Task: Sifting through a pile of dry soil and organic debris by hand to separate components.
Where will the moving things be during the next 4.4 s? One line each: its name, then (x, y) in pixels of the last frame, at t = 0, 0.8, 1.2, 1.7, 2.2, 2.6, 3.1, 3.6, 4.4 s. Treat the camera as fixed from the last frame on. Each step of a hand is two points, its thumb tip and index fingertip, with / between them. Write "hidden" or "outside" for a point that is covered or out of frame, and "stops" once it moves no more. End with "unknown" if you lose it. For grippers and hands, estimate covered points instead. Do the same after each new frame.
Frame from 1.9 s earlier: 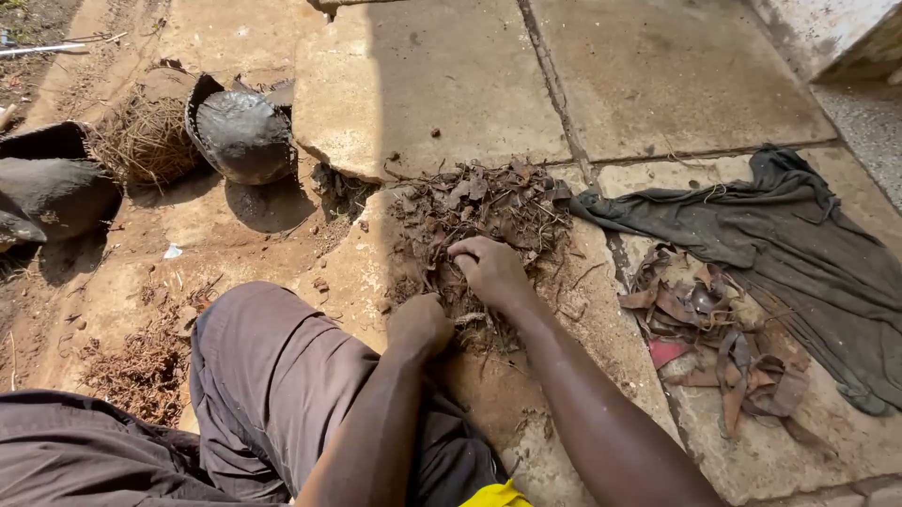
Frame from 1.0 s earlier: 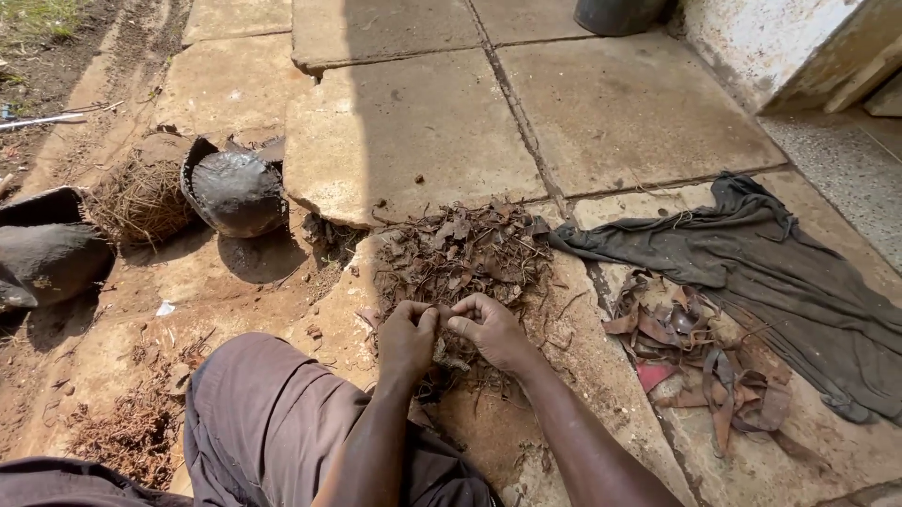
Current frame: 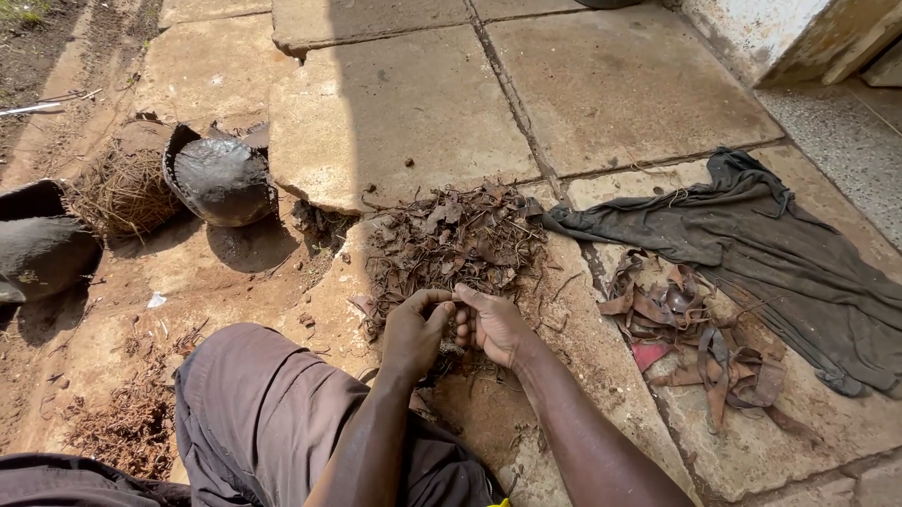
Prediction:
small brown leather strip: (457, 306) (445, 295) (449, 295) (435, 303) (453, 315) (447, 316) (453, 299) (458, 311) hidden
left hand: (447, 307)/(452, 301) (419, 286)/(429, 285) (448, 303)/(435, 293) (448, 303)/(422, 326) (447, 303)/(461, 338) (457, 319)/(437, 353) (453, 316)/(441, 290) (460, 323)/(445, 350) (392, 307)/(397, 296)
right hand: (457, 286)/(452, 298) (465, 280)/(454, 292) (463, 276)/(455, 295) (457, 287)/(452, 308) (454, 294)/(447, 311) (454, 300)/(460, 323) (464, 280)/(460, 299) (455, 288)/(456, 304) (531, 254)/(525, 246)

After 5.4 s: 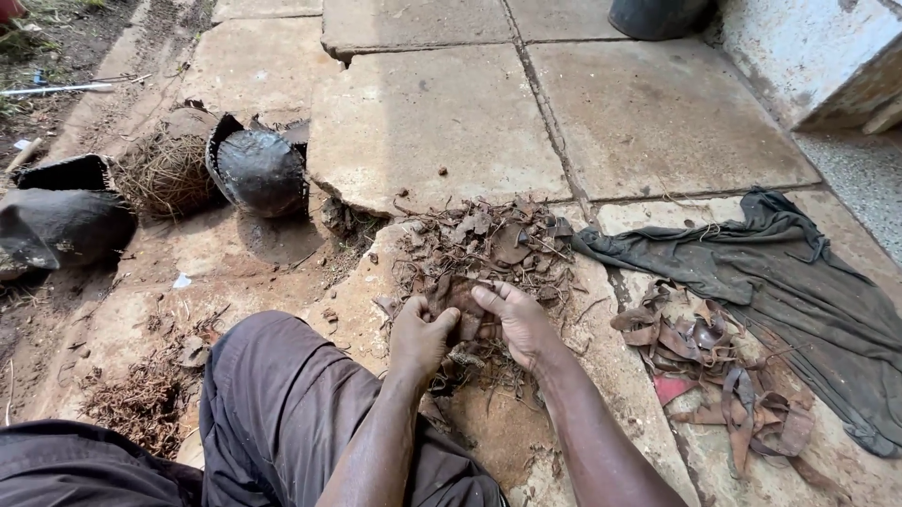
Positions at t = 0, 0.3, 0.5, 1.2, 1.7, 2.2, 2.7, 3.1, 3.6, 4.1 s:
left hand: (456, 312)/(445, 314) (455, 309)/(445, 309) (462, 305)/(459, 320) (438, 302)/(440, 312) (462, 314)/(459, 314) (446, 304)/(441, 313) (423, 316)/(427, 264) (457, 321)/(441, 325) (433, 299)/(441, 325) (443, 316)/(439, 314)
right hand: (474, 290)/(472, 289) (479, 289)/(473, 273) (466, 296)/(461, 278) (451, 323)/(460, 316) (469, 326)/(466, 330) (479, 314)/(473, 310) (478, 300)/(478, 292) (481, 293)/(473, 313) (473, 290)/(483, 299) (450, 317)/(459, 297)

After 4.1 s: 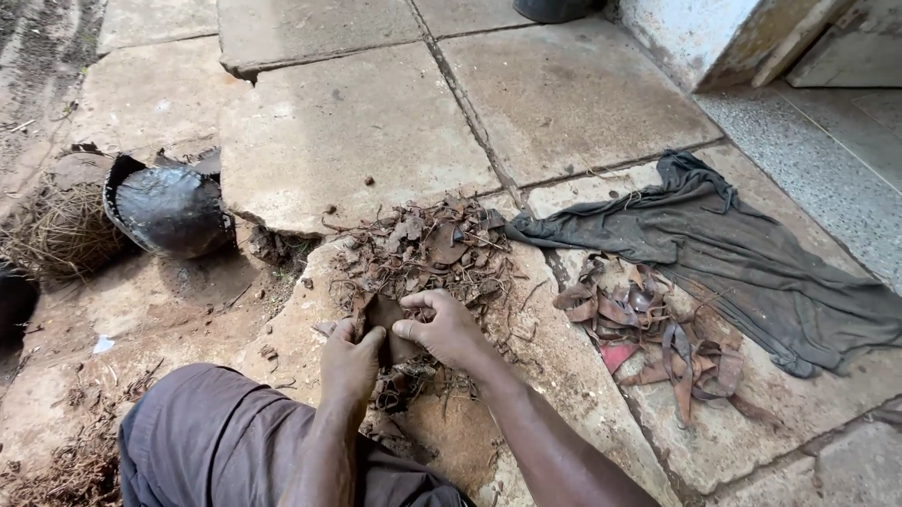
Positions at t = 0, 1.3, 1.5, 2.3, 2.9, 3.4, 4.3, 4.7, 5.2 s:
wide creased brown leather scrap: (390, 327) (560, 262) (559, 275) (570, 320) stops
flat oval leather piece: (445, 245) (445, 245) (445, 245) (429, 257) (399, 302) (392, 300) (601, 316) stops
tiny dark leather scrap: hidden hidden hidden hidden hidden hidden hidden (387, 314) (415, 323)
left hand: (391, 330)/(386, 329) (372, 325)/(365, 314) (375, 325)/(369, 315) (376, 330)/(378, 322) (388, 328)/(389, 322) (381, 329)/(365, 306) (338, 321)/(337, 312) (372, 319)/(374, 310) (408, 342)/(407, 320)
right hand: (398, 331)/(405, 307) (578, 239)/(574, 232) (560, 253)/(556, 250) (450, 253)/(436, 249) (413, 288)/(429, 273) (420, 280)/(417, 266) (479, 267)/(474, 262) (400, 317)/(405, 309) (416, 295)/(416, 307)

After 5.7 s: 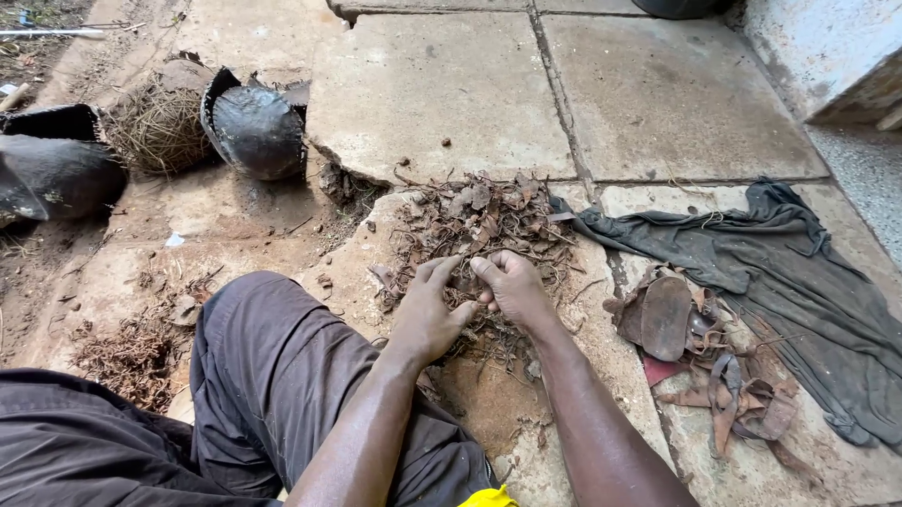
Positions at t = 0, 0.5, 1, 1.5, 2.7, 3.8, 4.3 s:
left hand: (472, 305)/(459, 259) (467, 303)/(478, 301) (449, 278)/(451, 304) (455, 282)/(457, 313) (446, 277)/(448, 302) (416, 283)/(424, 299) (430, 294)/(432, 297)
right hand: (475, 263)/(481, 273) (477, 259)/(479, 265) (464, 267)/(467, 269) (499, 248)/(472, 264) (486, 281)/(496, 262) (553, 241)/(559, 253) (518, 242)/(500, 235)

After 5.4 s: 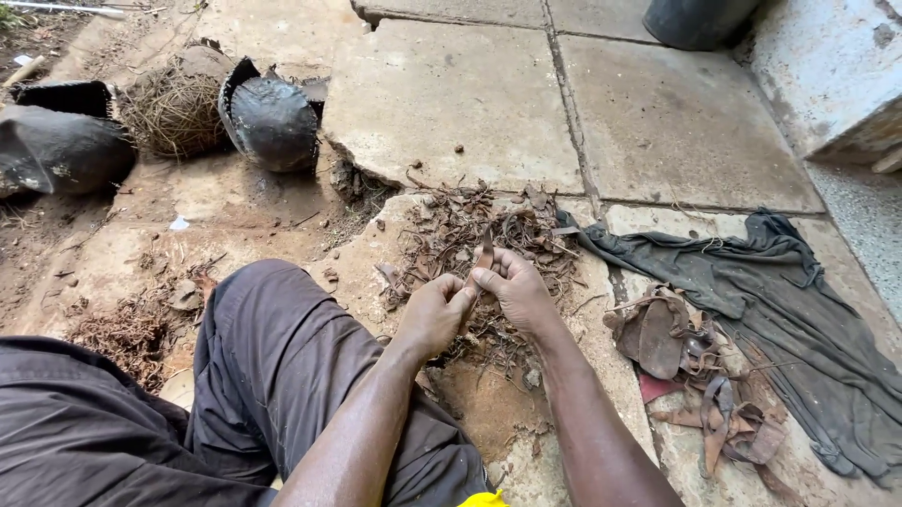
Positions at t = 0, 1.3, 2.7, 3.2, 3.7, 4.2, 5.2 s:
long tan leather strip: (481, 265) (507, 257) (480, 281) (476, 287) (491, 263) (475, 277) (471, 293)
left hand: (470, 295)/(474, 305) (458, 276)/(460, 302) (466, 300)/(456, 299) (474, 300)/(457, 304) (456, 282)/(438, 286) (475, 293)/(451, 307) (480, 309)/(447, 307)
right hand: (474, 270)/(477, 256) (513, 250)/(505, 254) (481, 269)/(474, 274) (490, 266)/(479, 272) (503, 251)/(495, 251) (483, 260)/(469, 281) (485, 270)/(472, 272)

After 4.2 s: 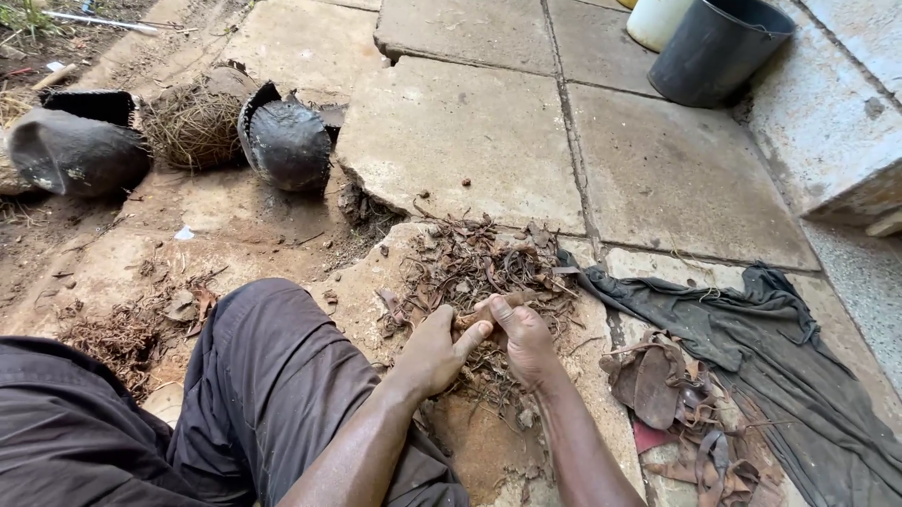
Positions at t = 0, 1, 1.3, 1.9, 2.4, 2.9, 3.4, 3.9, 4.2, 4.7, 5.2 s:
long tan leather strip: (488, 310) (482, 326) (479, 337) (483, 338) (495, 319) (499, 324) (495, 323) (501, 327) (493, 328) (497, 317) (497, 321)
left hand: (487, 326)/(460, 338) (491, 343)/(456, 338) (494, 354)/(457, 348) (499, 354)/(471, 352) (500, 335)/(468, 349) (490, 326)/(471, 365) (497, 336)/(474, 363) (486, 344)/(483, 358) (502, 344)/(485, 338) (492, 332)/(480, 361) (490, 336)/(499, 326)
right hand: (497, 294)/(481, 313) (497, 303)/(484, 304) (483, 314)/(476, 318) (483, 306)/(472, 313) (514, 284)/(500, 298) (506, 299)/(494, 303) (502, 296)/(491, 302) (524, 292)/(504, 296) (519, 298)/(501, 309) (520, 288)/(507, 303) (513, 299)/(506, 314)

